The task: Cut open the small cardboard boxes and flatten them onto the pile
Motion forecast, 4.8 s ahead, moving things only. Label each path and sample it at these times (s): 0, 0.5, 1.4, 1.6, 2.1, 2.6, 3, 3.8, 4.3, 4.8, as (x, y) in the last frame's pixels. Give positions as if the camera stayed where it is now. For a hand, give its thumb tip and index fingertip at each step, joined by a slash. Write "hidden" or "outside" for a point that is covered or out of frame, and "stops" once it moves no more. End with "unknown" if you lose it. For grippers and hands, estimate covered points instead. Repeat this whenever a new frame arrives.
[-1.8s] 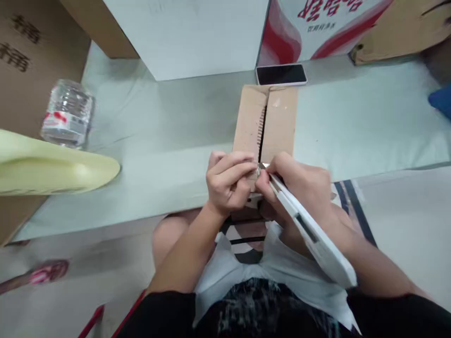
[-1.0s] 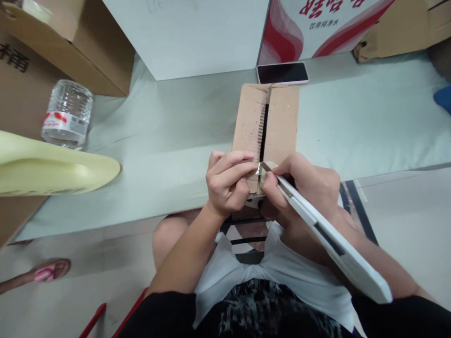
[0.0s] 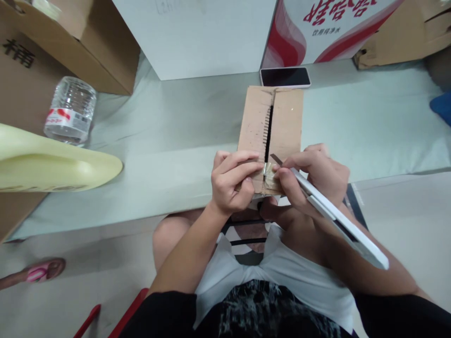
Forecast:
white utility knife: (331, 212) (336, 217) (347, 197) (354, 192) (372, 185) (367, 190) (361, 186) (355, 181) (375, 150) (386, 151)
right hand: (278, 167)/(282, 174) (276, 170)/(281, 178) (270, 163)/(277, 178) (274, 161)/(279, 179) (278, 161)/(286, 180) (275, 158)/(282, 175) (265, 161)/(276, 173) (271, 177)/(264, 171) (273, 166)/(269, 167) (279, 164)/(273, 164)

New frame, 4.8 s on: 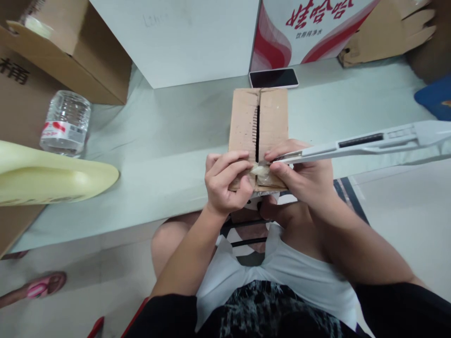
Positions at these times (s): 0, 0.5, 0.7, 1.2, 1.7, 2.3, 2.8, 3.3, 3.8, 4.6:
white utility knife: (363, 145) (355, 169) (340, 177) (346, 210) (330, 199) (322, 192) (314, 194) (305, 195) (303, 195) (335, 185)
left hand: (244, 174)/(252, 169) (257, 182)/(247, 163) (244, 171)/(240, 173) (246, 162)/(243, 169) (253, 162)/(250, 166) (252, 164)/(251, 168) (250, 161)/(251, 166) (249, 161)/(253, 169) (250, 159)/(253, 167) (241, 157)/(239, 164)
right hand: (266, 164)/(262, 164) (267, 177)/(260, 165) (262, 179)/(256, 168) (276, 177)/(279, 179) (263, 175)/(271, 177) (263, 174)/(268, 173) (264, 172)/(260, 169) (262, 170)/(256, 170) (259, 169)/(254, 168) (303, 174)/(280, 156)

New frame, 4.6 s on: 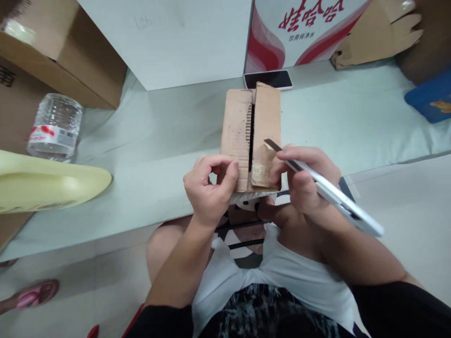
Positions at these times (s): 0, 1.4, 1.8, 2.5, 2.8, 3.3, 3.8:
small brown cardboard box: (252, 139) (248, 140) (252, 138) (249, 134) (249, 134) (246, 131) (254, 135)
white utility knife: (326, 189) (326, 171) (330, 173) (302, 186) (304, 186) (296, 195) (332, 199)
scrap of clear tape: hidden (218, 131) (204, 130) (234, 138) (235, 139) (238, 145) (232, 151)
left hand: (234, 161)/(232, 168) (251, 181)/(220, 137) (229, 178)/(207, 138) (219, 173)/(237, 150) (217, 173)/(240, 151) (221, 171)/(246, 155) (203, 166)/(231, 156)
right hand: (295, 178)/(272, 160) (300, 161)/(261, 153) (316, 164)/(267, 146) (271, 186)/(244, 164) (269, 184)/(241, 167) (262, 205)/(244, 189) (332, 205)/(265, 177)

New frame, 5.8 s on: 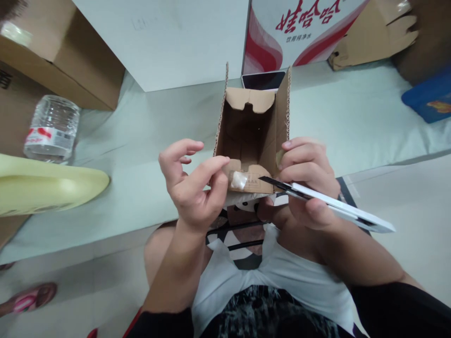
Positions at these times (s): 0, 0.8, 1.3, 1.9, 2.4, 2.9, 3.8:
small brown cardboard box: (252, 136) (258, 139) (275, 137) (288, 148) (291, 146) (290, 146) (250, 141)
white utility knife: (328, 204) (334, 202) (349, 186) (351, 180) (351, 178) (352, 177) (305, 168)
scrap of clear tape: (238, 179) (241, 180) (249, 152) (256, 123) (256, 123) (257, 122) hidden
left hand: (212, 167)/(230, 161) (239, 189)/(238, 175) (233, 157)/(234, 163) (246, 129)/(252, 124) (243, 128)/(250, 133) (243, 128)/(247, 129) (232, 139)/(234, 117)
right hand: (313, 203)/(271, 183) (318, 204)/(276, 182) (334, 180)/(290, 170) (345, 171)/(295, 166) (353, 168)/(294, 163) (349, 165)/(298, 164) (295, 166)/(245, 159)

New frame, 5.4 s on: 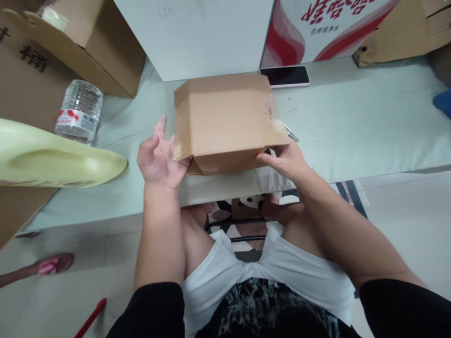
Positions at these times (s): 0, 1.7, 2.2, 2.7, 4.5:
small brown cardboard box: (225, 122) (232, 164) (247, 156) (211, 90) hidden
white utility knife: (289, 132) hidden hidden hidden (279, 115)
right hand: (252, 157)/(253, 145) (297, 134)/(274, 147) (271, 135)/(283, 106) (288, 126)/(278, 126) unknown

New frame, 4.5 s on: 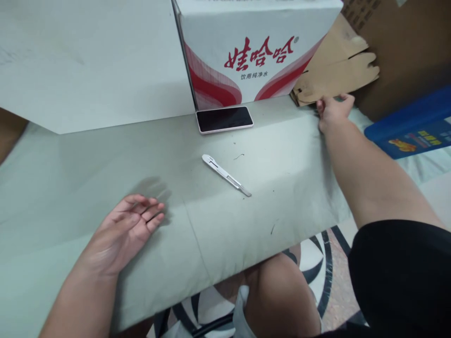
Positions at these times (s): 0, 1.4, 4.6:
left hand: (145, 212)/(143, 201) outside unknown

